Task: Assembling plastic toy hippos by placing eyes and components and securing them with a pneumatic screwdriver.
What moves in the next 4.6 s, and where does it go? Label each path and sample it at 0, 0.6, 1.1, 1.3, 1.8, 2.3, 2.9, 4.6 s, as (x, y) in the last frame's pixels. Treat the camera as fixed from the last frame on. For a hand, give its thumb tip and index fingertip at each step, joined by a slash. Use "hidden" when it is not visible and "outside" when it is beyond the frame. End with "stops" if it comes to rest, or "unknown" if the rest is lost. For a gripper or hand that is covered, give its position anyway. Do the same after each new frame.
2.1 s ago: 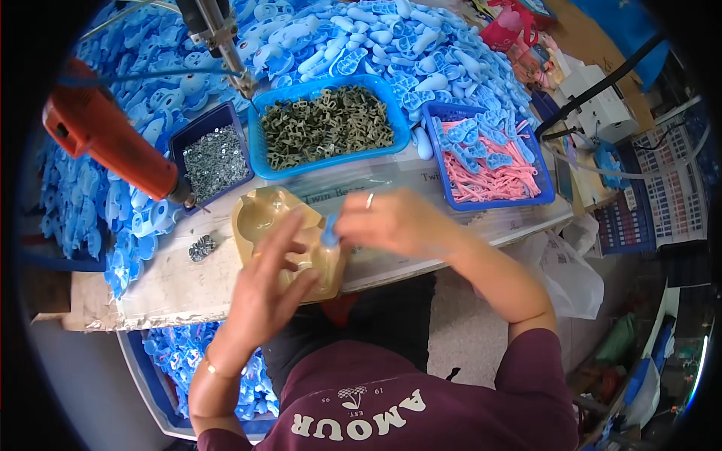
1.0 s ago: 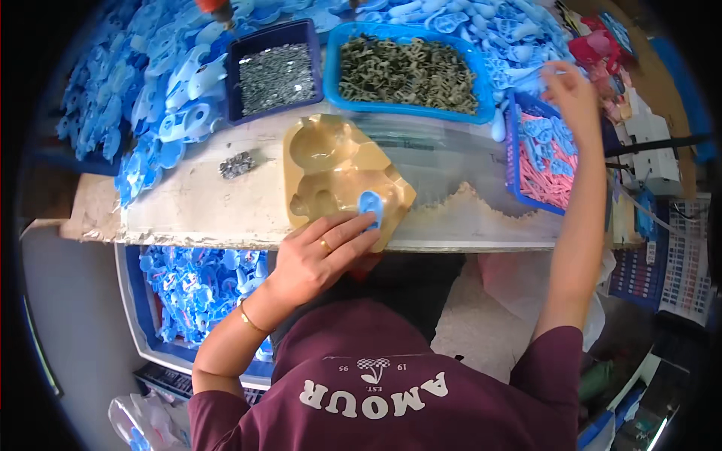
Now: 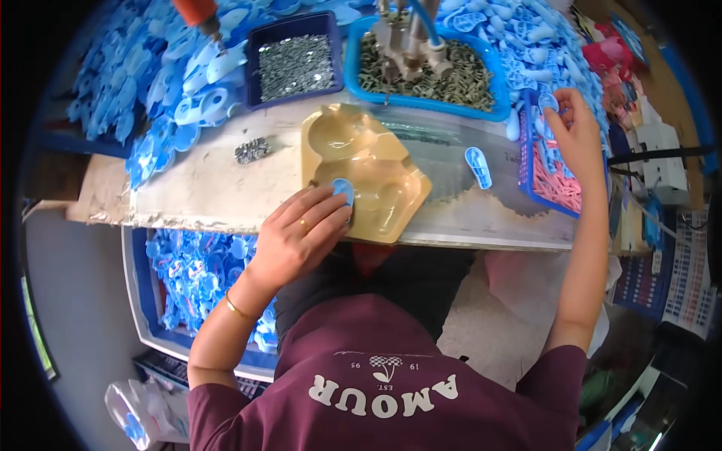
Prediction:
small blue toy leg: (343, 195) (340, 213) stops
small blue toy leg: (549, 105) (390, 208) (390, 208) (385, 210) (385, 216) stops
blue hippo body shell: hidden hidden (189, 48) (150, 65) (266, 157) (348, 168) (362, 168) (354, 165)
left hand: (337, 225)/(347, 208) (284, 180)/(283, 154) (162, 51)/(163, 35) (108, 87)/(109, 77) (202, 139)/(219, 116) (322, 168)/(310, 127) (364, 211)/(367, 158) (365, 162)/(374, 147)
right hand: (546, 109)/(549, 93) (394, 196)/(395, 174) (392, 181)/(391, 175) (385, 183)/(381, 176) (318, 226)/(295, 208) (388, 218)/(379, 174) (403, 215)/(401, 166) (551, 184)/(554, 178)

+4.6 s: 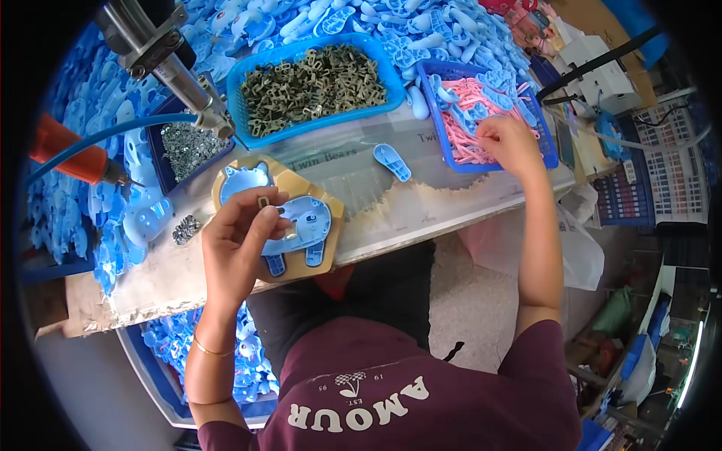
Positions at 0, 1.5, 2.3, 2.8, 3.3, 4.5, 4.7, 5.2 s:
pink plastic lever: (483, 138) (294, 222) (270, 233) (270, 233) (271, 233) (285, 226) (281, 228) (268, 236)
olive plastic clip: (265, 204) (283, 217) (267, 229) (268, 229) (268, 228) hidden hidden (237, 244)
orange electric screwdriver: (70, 152) (70, 152) (70, 152) (70, 152) (70, 152) (70, 152) (70, 152) (157, 89)
left hand: (269, 210)/(275, 191) (268, 206)/(286, 209) (244, 234)/(245, 220) (272, 256)/(267, 234) (271, 256)/(259, 232) (272, 262)/(266, 234) (256, 252)/(252, 231) (212, 152)/(206, 144)
right hand: (481, 144)/(482, 137) (307, 227)/(297, 214) (283, 227)/(286, 221) (288, 222)/(289, 217) (283, 225)/(280, 222) (306, 224)/(302, 212) (134, 235)/(108, 148) (114, 105)/(124, 76)

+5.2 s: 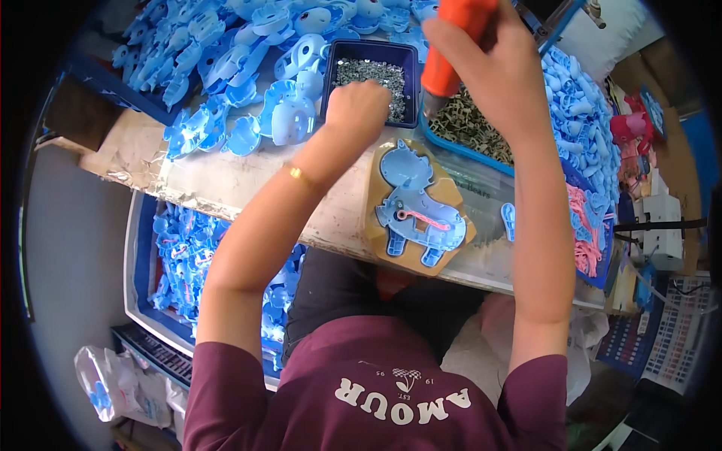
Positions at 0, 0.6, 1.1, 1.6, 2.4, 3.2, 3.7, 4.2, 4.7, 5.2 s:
small blue toy leg: (396, 242) (396, 242) (396, 242) (396, 242) (396, 242) (396, 242) (396, 242) (390, 249) (383, 256) (377, 263)
small blue toy leg: (432, 255) (432, 255) (432, 255) (432, 255) (432, 255) (432, 255) (432, 255) (432, 255) (432, 255) (424, 274)
blue hippo body shell: (414, 201) (414, 201) (414, 201) (414, 201) (424, 203) (425, 205) (422, 203) (423, 201) (420, 208) (424, 219)
pink plastic lever: (423, 219) (423, 219) (423, 219) (423, 219) (423, 219) (423, 219) (423, 219) (423, 219) (423, 219) (427, 234)
orange electric screwdriver: (455, 45) (494, 63) (508, 94) (530, 111) (543, 145) (527, 140) (345, 47) stops
metal pneumatic screwdriver with blue hose: (498, 102) (498, 102) (498, 102) (498, 102) (498, 102) (498, 102) (498, 102) (539, 99) (496, 142) (572, 108)
left hand: (376, 113)/(375, 102) (377, 102)/(374, 93) (439, 208)/(429, 194) (444, 214)/(428, 200) (431, 253)/(442, 223) (432, 250)/(435, 226) (393, 235)/(404, 216) (397, 248)/(413, 222) (398, 247)/(411, 224) (381, 253)/(389, 244)
right hand: (426, 17)/(435, 3) (468, 68)/(476, 36) (457, 103)/(452, 82) (471, 115)/(464, 98) (493, 168)/(478, 138) (479, 161)/(471, 147) (589, 86)/(585, 45) outside (498, 51)/(521, 12) unknown

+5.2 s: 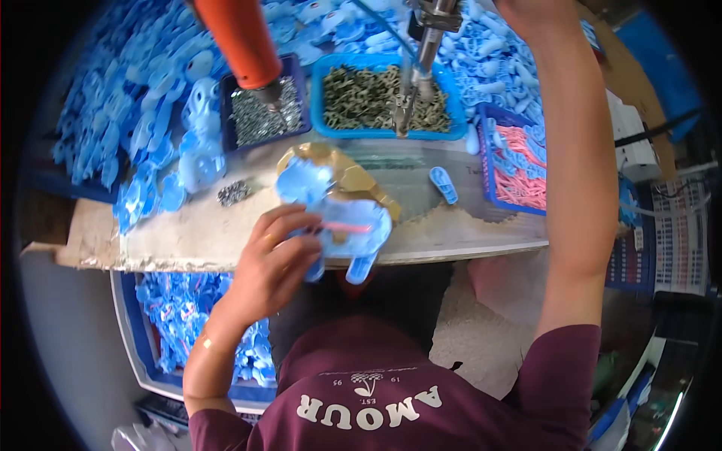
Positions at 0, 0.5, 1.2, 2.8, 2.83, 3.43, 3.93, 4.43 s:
small blue toy leg: hidden (488, 90) (371, 230) (372, 245) stops
blue hippo body shell: (202, 144) (202, 144) (202, 144) (345, 200) (345, 198) (345, 196) (346, 197) (357, 196)
metal pneumatic screwdriver with blue hose: (431, 39) (442, 68) stops
left hand: (315, 258)/(319, 247) (199, 301)/(191, 271) (348, 275)/(361, 259) (363, 247)/(356, 199) (358, 243)/(350, 194) (360, 234)/(354, 186) (359, 235)/(363, 192) (363, 237)/(370, 193)

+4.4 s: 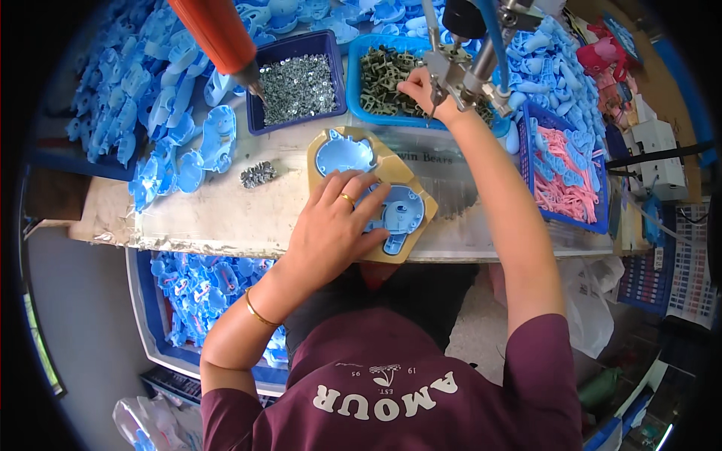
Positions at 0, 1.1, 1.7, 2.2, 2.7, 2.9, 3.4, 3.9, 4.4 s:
blue hippo body shell: (372, 189) (356, 189) stops
pink plastic lever: hidden hidden (578, 169) (443, 212) (399, 204) (398, 206) (372, 215) (351, 207) (365, 209)
olive plastic clip: (402, 87) (361, 191) (373, 200) (386, 194) (379, 205) (377, 206) (360, 213) (338, 202) (339, 209)
left hand: (378, 233)/(386, 188) (361, 194)/(364, 182) (361, 196)/(370, 188) (373, 185)/(383, 187) (373, 190)/(384, 192) (370, 191)/(384, 192) (355, 199)/(369, 193) (311, 189)/(313, 176) (343, 238)/(350, 215)
right hand: (407, 89)/(414, 82) (530, 179)/(527, 174) (576, 179)/(573, 171) (462, 228)/(453, 191) (414, 219)/(416, 195) (413, 216)/(414, 198) (381, 220)/(374, 208) (354, 211)/(360, 204) (386, 209)/(388, 202)

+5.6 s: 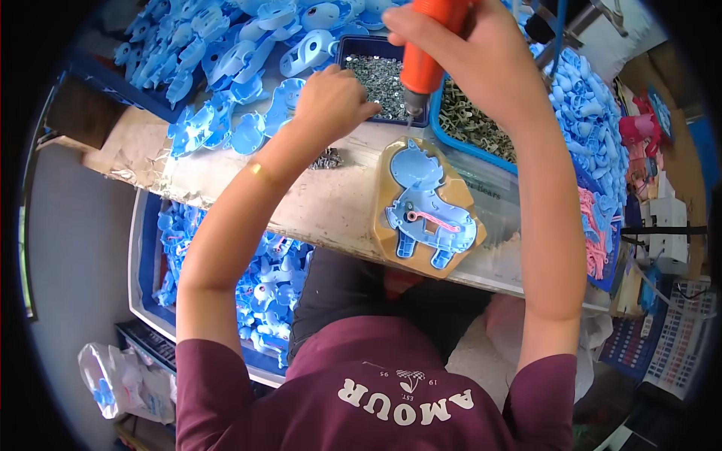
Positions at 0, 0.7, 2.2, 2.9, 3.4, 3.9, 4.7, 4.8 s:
small blue toy leg: (405, 245) (405, 245) (405, 245) (405, 245) hidden hidden (387, 256) (359, 279)
small blue toy leg: (441, 258) (441, 258) (441, 258) (441, 258) (441, 258) (441, 258) (437, 269) (420, 293)
blue hippo body shell: (425, 203) (425, 203) (427, 203) (424, 202) (427, 201) (429, 202) (413, 210) (392, 229)
pink plastic lever: (434, 221) (434, 221) (434, 221) (434, 221) (434, 221) (434, 221) (433, 228) (419, 246)
orange electric screwdriver: (434, 43) (498, 80) (534, 145) (498, 109) hidden hidden outside outside
metal pneumatic screwdriver with blue hose: hidden hidden hidden hidden (534, 77) (503, 128) (563, 99) (560, 88)
left hand: (369, 109)/(355, 99) (426, 177)/(423, 162) (436, 247)/(441, 220) (410, 235)/(417, 213) (419, 249)/(425, 217) (420, 249)/(424, 216) (389, 249)/(389, 237) (357, 266)/(357, 254)
right hand: (386, 10)/outside (454, 73)/(448, 55) (473, 167)/(476, 153) (550, 124)/(510, 69) outside (518, 54)/outside unknown

